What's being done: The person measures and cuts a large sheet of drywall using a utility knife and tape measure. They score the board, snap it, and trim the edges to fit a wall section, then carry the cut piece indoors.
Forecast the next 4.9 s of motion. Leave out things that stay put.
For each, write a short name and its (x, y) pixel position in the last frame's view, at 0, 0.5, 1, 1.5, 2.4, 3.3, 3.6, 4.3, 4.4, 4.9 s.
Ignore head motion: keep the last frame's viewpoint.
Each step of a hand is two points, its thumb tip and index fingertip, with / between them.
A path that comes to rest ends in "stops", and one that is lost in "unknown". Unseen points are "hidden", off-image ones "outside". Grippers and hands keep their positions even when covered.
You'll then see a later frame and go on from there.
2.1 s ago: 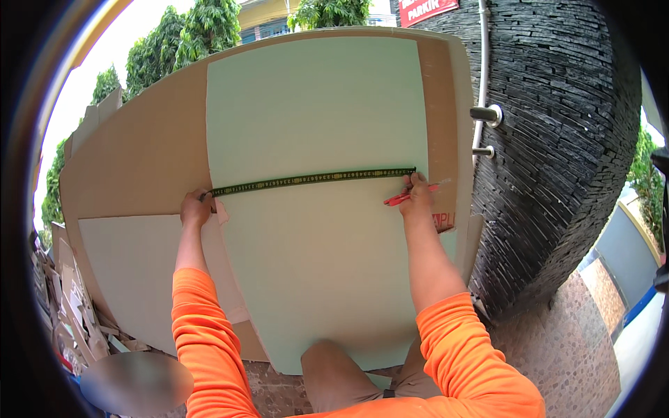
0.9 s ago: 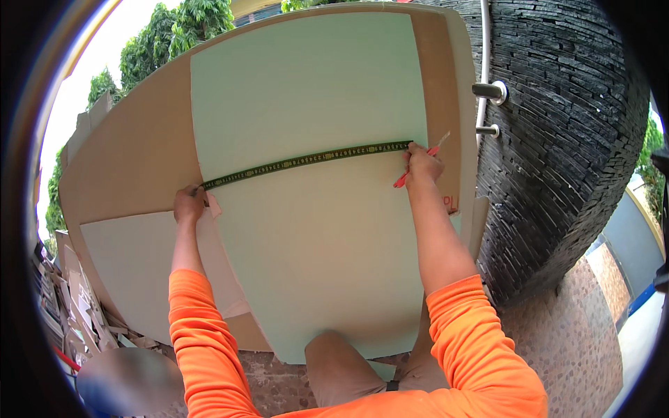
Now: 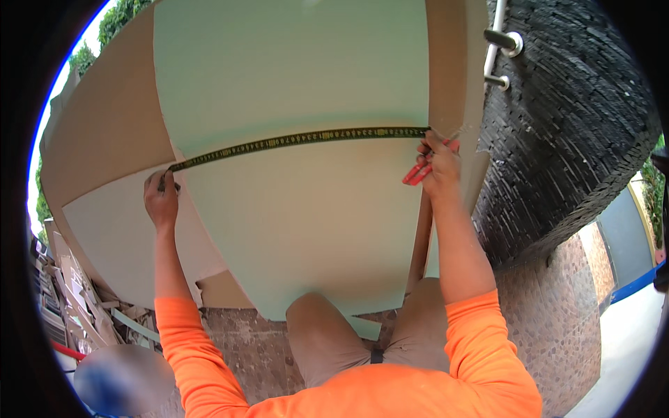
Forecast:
green tape measure: (295, 139) (318, 292) (322, 298) (320, 300) (321, 300) (323, 302) (323, 300) (295, 288) (288, 284) (288, 312)
red utility knife: (426, 167) (404, 297) (406, 302) (402, 304) (400, 305) (388, 310) (388, 309) (351, 281) (340, 272) (316, 275)
left hand: (168, 174)/(166, 173) (240, 301)/(238, 300) (253, 305)/(251, 303) (253, 305)/(254, 303) (254, 306)/(255, 302) (248, 304)/(248, 302) (247, 306)/(247, 305) (266, 309)/(266, 309) (266, 302)/(265, 301) (289, 298)/(293, 296)
right hand: (429, 132)/(427, 130) (409, 273)/(408, 273) (411, 281)/(407, 286) (408, 284)/(403, 289) (406, 284)/(401, 287) (396, 290)/(395, 291) (394, 288)/(394, 287) (336, 265)/(337, 269) (323, 257)/(324, 261) (302, 280)/(308, 284)

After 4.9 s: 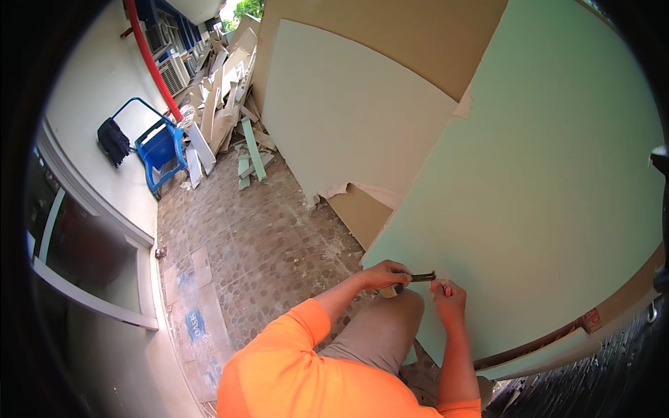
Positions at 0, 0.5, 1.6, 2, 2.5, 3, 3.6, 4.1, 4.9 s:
green tape measure: (395, 286) (356, 291) hidden hidden hidden hidden (348, 301) (327, 320) (271, 367)
red utility knife: (446, 291) (451, 344) (460, 357) (458, 352) (456, 350) (457, 357) (450, 357) (440, 363) (404, 385)
left hand: (408, 279)/(410, 281) (364, 275)/(366, 282) (341, 293)/(336, 275) (350, 294)/(348, 276) (345, 297)/(343, 280) (341, 299)/(343, 289) (346, 305)/(341, 290) (341, 324)/(335, 308) (286, 369)/(280, 353)
right hand: (435, 283)/(433, 289) (445, 332)/(452, 325) (454, 348)/(459, 347) (453, 346)/(457, 344) (450, 344)/(454, 342) (451, 349)/(455, 345) (445, 350)/(449, 346) (446, 351)/(442, 349) (407, 366)/(396, 371)

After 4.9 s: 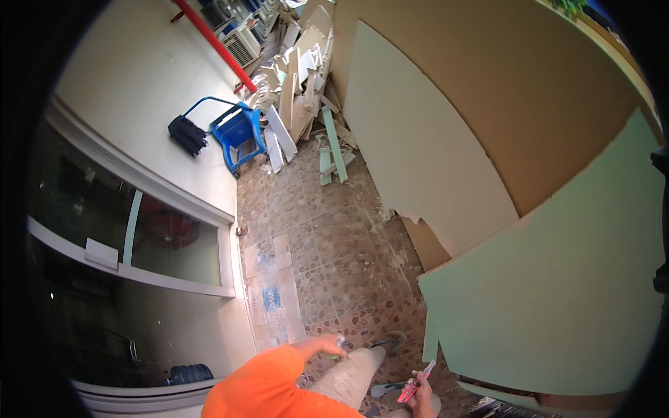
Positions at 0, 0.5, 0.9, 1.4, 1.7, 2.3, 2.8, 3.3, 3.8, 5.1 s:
green tape measure: (334, 351) hidden hidden hidden (275, 266) (254, 238) (250, 206) (248, 177) (243, 158) (235, 177)
red utility knife: (415, 384) (472, 354) (467, 294) (461, 272) (450, 212) (392, 170) (379, 137) (391, 150) (373, 154) (319, 263)
left hand: (345, 356)/(343, 341) (302, 377)/(303, 381) (300, 354)/(304, 360) (282, 281)/(286, 293) (280, 250)/(284, 263) (256, 222)/(259, 235) (257, 196)/(259, 202) (257, 167)/(259, 177) (252, 150)/(253, 158) (247, 169)/(250, 175)
right hand: (421, 372)/(414, 373) (461, 360)/(465, 363) (456, 298)/(460, 301) (448, 275)/(453, 282) (442, 213)/(445, 222) (383, 176)/(394, 178) (369, 143)/(378, 146) (382, 151)/(389, 159) (365, 152)/(370, 162) (315, 257)/(310, 265)

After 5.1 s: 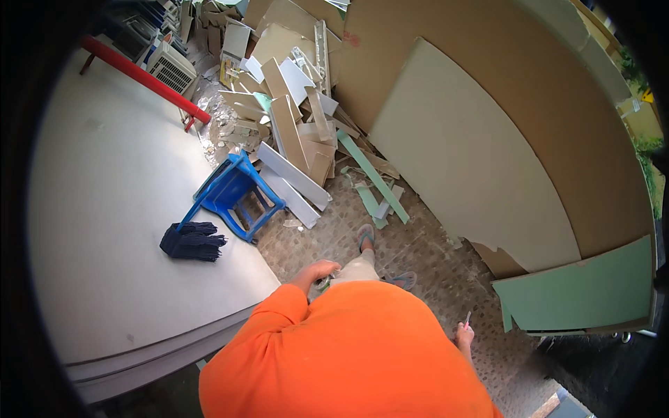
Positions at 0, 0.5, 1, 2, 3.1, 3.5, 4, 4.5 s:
green tape measure: (322, 282) (320, 275) (303, 246) (308, 196) (356, 185) (435, 253) (484, 292) (508, 304)
red utility knife: (466, 324) (474, 304) (434, 285) (434, 356) (395, 349) (479, 337) (518, 380) (550, 409)
long white drywall strip: (295, 176) (295, 176) (295, 176) (290, 175) (390, 183) (496, 274) (539, 355) (580, 397)
left hand: (337, 269)/(337, 271) (330, 268)/(332, 268) (315, 227)/(314, 234) (321, 195)/(322, 193) (372, 174)/(366, 171) (457, 227)/(454, 235) (508, 287)/(495, 289) (514, 322)/(510, 318)
right hand: (460, 321)/(458, 328) (465, 302)/(464, 307) (426, 284)/(427, 289) (426, 357)/(425, 364) (403, 333)/(399, 337) (501, 335)/(491, 326) (533, 382)/(531, 378) (561, 405)/(557, 405)

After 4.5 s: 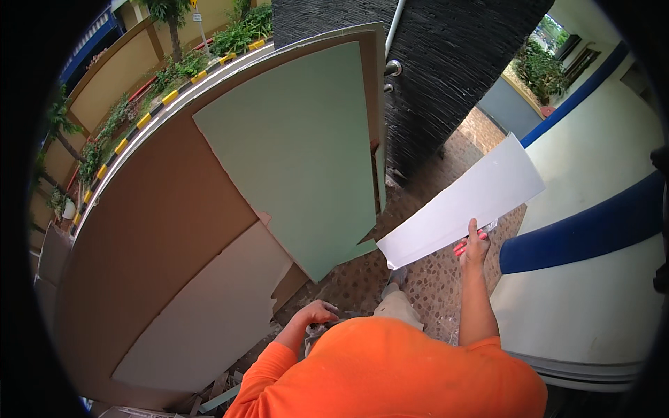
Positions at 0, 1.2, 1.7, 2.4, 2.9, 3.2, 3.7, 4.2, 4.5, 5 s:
red utility knife: (473, 239) (403, 153) (402, 136) (380, 133) (362, 205) (354, 203) (352, 208) (362, 188) stops
long white drywall strip: (465, 204) (375, 150) (393, 150) (335, 137) (307, 141) (307, 145) (305, 152) (332, 133) (337, 126) (335, 125)
left hand: (337, 319)/(336, 313) (333, 284)/(329, 288) (305, 265)/(304, 269) (339, 146)/(329, 143) (322, 135)/(299, 134) (324, 137)/(300, 137) (310, 142)/(297, 139) (344, 126)/(325, 113) (346, 115)/(329, 97) (344, 107)/(330, 88)
right hand: (471, 219)/(470, 221) (398, 147)/(396, 145) (393, 129)/(390, 131) (376, 134)/(372, 138) (355, 198)/(349, 201) (348, 194)/(342, 197) (345, 198)/(340, 199) (355, 177)/(352, 177) stops

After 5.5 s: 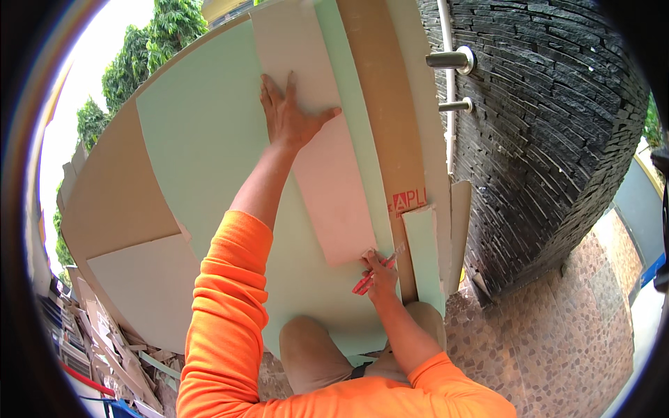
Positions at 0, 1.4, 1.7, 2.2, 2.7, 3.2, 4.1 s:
red utility knife: (376, 274) (376, 272) (376, 274) (377, 273) (376, 273) (382, 277) (353, 43)
long white drywall strip: (319, 141) (320, 139) (320, 139) (322, 141) (323, 144) (319, 139) (318, 127)
left hand: (334, 111)/(291, 71) (341, 103)/(287, 66) (341, 103)/(287, 66) (340, 103)/(287, 67) (340, 103)/(288, 66) (331, 131)/(297, 66) (334, 127)/(297, 66)
right hand: (369, 252)/(369, 250) (369, 252)/(368, 252) (369, 253)/(369, 252) (369, 253)/(369, 252) (369, 253)/(369, 252) (375, 253)/(377, 257) (343, 27)/(345, 25)

